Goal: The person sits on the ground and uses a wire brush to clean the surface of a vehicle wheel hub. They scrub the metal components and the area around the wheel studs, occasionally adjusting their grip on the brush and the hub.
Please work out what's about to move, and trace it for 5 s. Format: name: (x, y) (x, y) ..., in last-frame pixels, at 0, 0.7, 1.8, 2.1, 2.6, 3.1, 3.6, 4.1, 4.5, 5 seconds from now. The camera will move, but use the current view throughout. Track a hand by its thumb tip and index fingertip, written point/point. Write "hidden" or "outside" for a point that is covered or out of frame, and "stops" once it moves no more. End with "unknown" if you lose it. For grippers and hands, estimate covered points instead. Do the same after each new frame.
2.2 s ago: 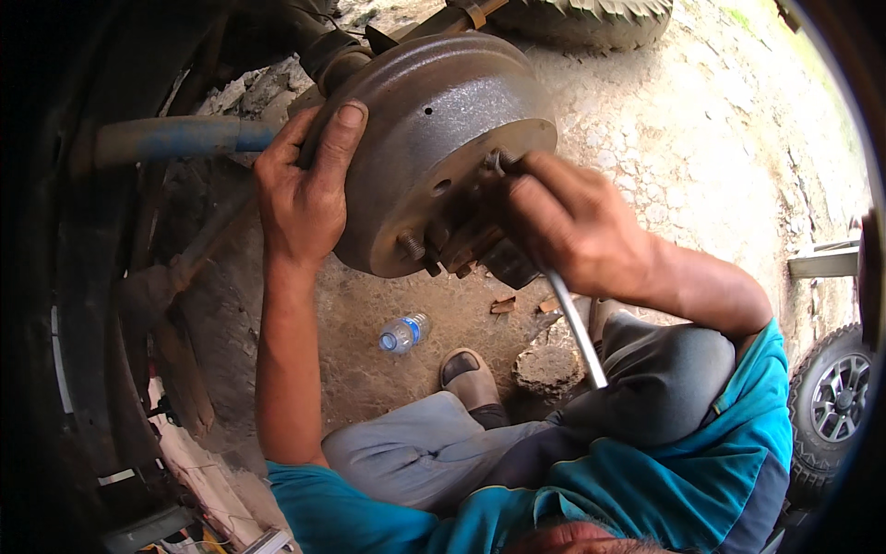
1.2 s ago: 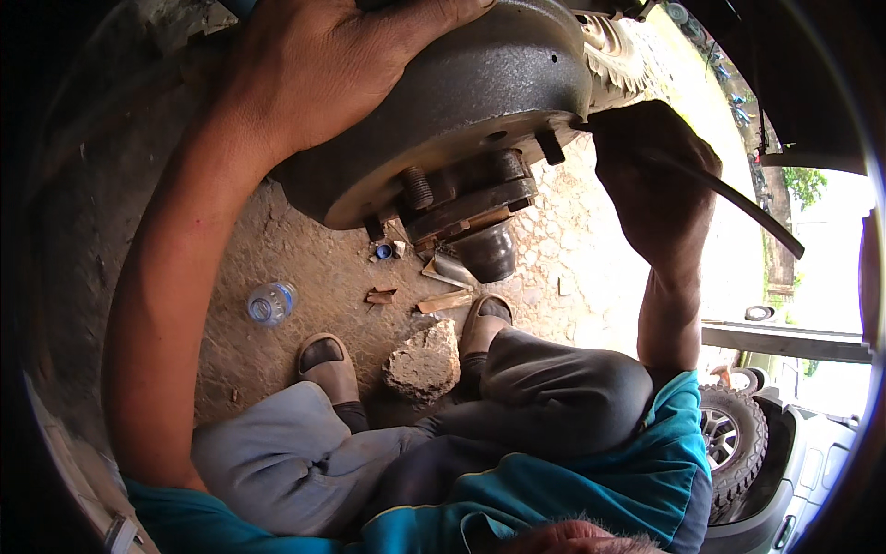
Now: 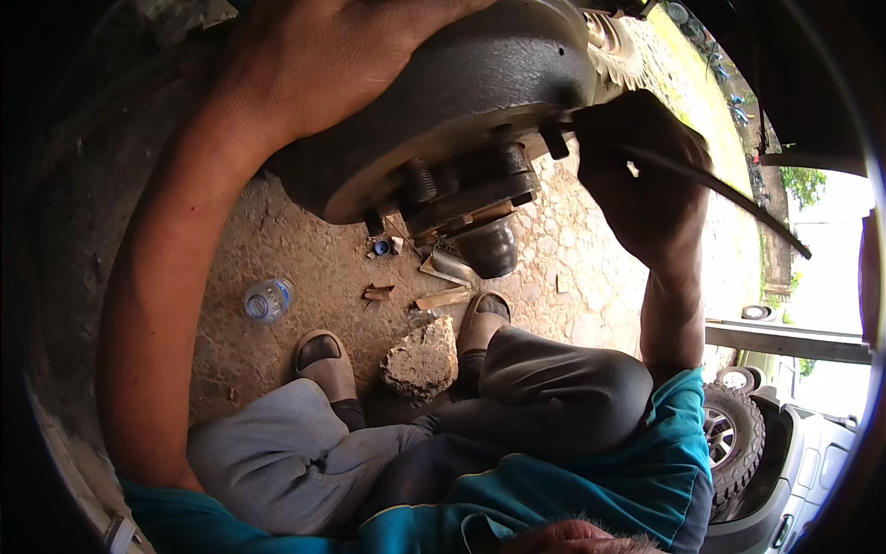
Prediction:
thin wire brush with long metal handle: (692, 172) (690, 152) (639, 174) (643, 198) (632, 229) (673, 177) (675, 175) (614, 261) (548, 249) (551, 268)
left hand: outside/(486, 9) outside/(481, 4) outside outside outside outside (453, 1)/(433, 4) outside/(446, 5) outside/(447, 1) outside
right hand: (566, 141)/(573, 134) (565, 145)/(563, 132) (588, 152)/(567, 138) (586, 166)/(581, 148) (548, 172)/(552, 143) (566, 147)/(567, 127) (568, 150)/(569, 127) (573, 182)/(584, 173) (528, 207)/(538, 172) (528, 223)/(537, 201)

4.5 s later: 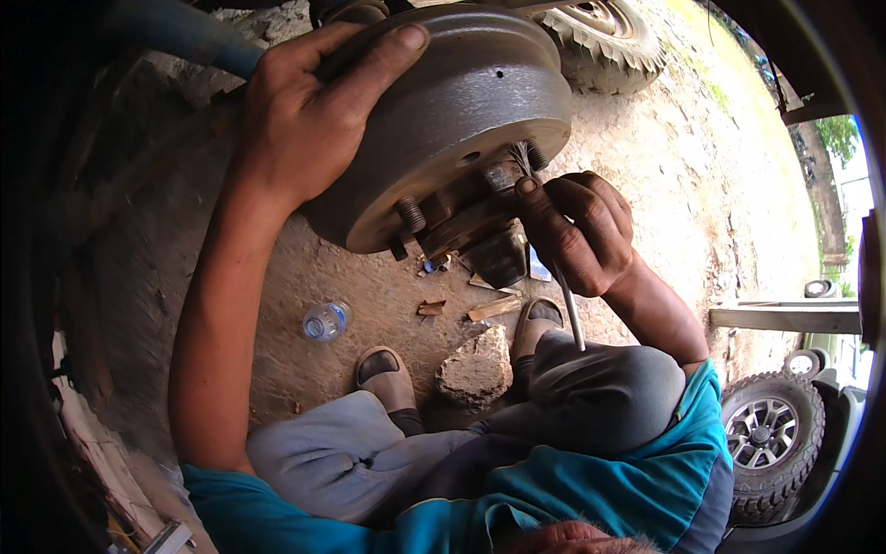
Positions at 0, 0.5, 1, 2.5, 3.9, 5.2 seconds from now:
thin wire brush with long metal handle: (554, 255) (561, 273) (606, 246) (665, 244) (570, 272) (618, 295)
left hand: (415, 46)/(410, 46) (399, 39)/(392, 48) (413, 46)/(406, 48) (424, 45)/(414, 47) (415, 43)/(402, 62) (370, 35)/(368, 51)
right hand: (535, 217)/(528, 184) (535, 232)/(536, 211) (545, 185)/(545, 168) (595, 155)/(600, 147) (532, 212)/(531, 188) (601, 269)/(607, 237)

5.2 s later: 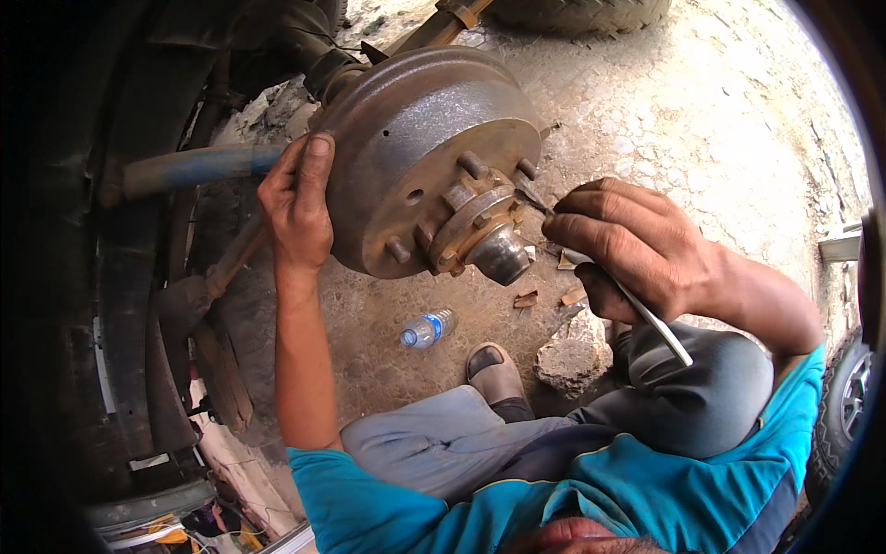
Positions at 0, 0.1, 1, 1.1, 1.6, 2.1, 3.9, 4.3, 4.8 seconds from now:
thin wire brush with long metal handle: (609, 273) (616, 271) (542, 265) (527, 258) (479, 264) (462, 271) (471, 263) (505, 287) (461, 267)
left hand: (317, 136)/(336, 134) (315, 137)/(335, 135) (342, 111)/(352, 138) (342, 114)/(354, 139) (339, 121)/(357, 140) (337, 121)/(350, 149) (344, 117)/(352, 145) (340, 118)/(352, 142) (337, 117)/(346, 154)
right hand: (595, 246)/(565, 218) (596, 249)/(582, 229) (533, 206)/(528, 181) (516, 201)/(515, 178) (470, 202)/(480, 180) (461, 208)/(467, 178) (469, 202)/(474, 174) (501, 234)/(502, 209) (454, 210)/(458, 180)

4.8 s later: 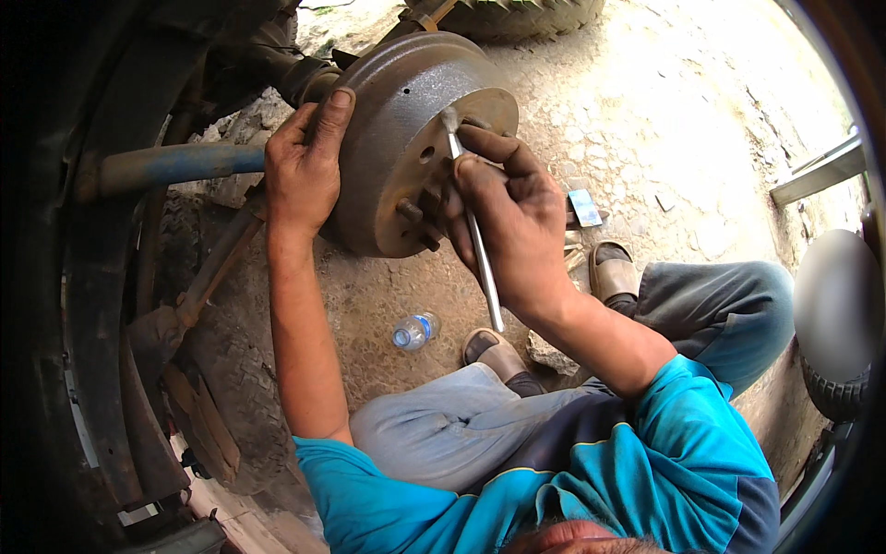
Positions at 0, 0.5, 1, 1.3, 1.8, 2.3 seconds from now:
thin wire brush with long metal handle: (472, 222) (484, 221) (518, 229) (495, 210) (469, 221) (511, 212)
right hand: (466, 161)/(458, 145) (480, 163)/(476, 150) (513, 170)/(507, 155) (486, 150)/(478, 138) (467, 147)/(456, 124) (501, 152)/(495, 141)

